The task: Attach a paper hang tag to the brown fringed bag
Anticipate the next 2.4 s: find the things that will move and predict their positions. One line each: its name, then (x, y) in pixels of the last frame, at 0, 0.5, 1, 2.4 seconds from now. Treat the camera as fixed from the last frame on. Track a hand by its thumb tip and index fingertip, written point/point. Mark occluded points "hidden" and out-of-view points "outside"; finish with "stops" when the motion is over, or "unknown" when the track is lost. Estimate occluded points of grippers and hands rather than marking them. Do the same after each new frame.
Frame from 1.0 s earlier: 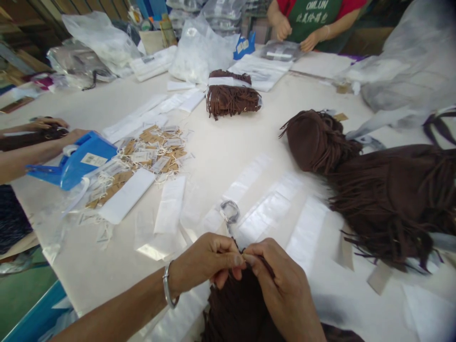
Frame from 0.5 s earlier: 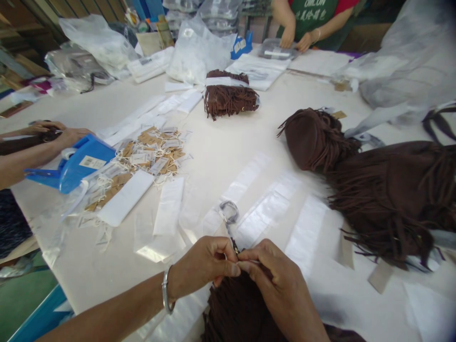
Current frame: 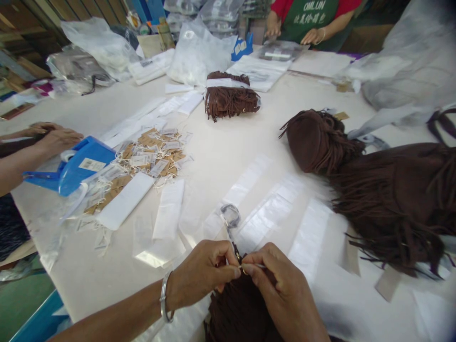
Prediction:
brown fringed bag: (239, 310) (240, 305) (241, 300) (241, 296)
left hand: (241, 272)/(236, 274) (233, 260)/(229, 261) (227, 248)/(231, 247) (227, 245)/(235, 244)
right hand: (252, 264)/(245, 269) (257, 257)/(250, 261) (256, 253)/(253, 256) (253, 255)/(249, 259)

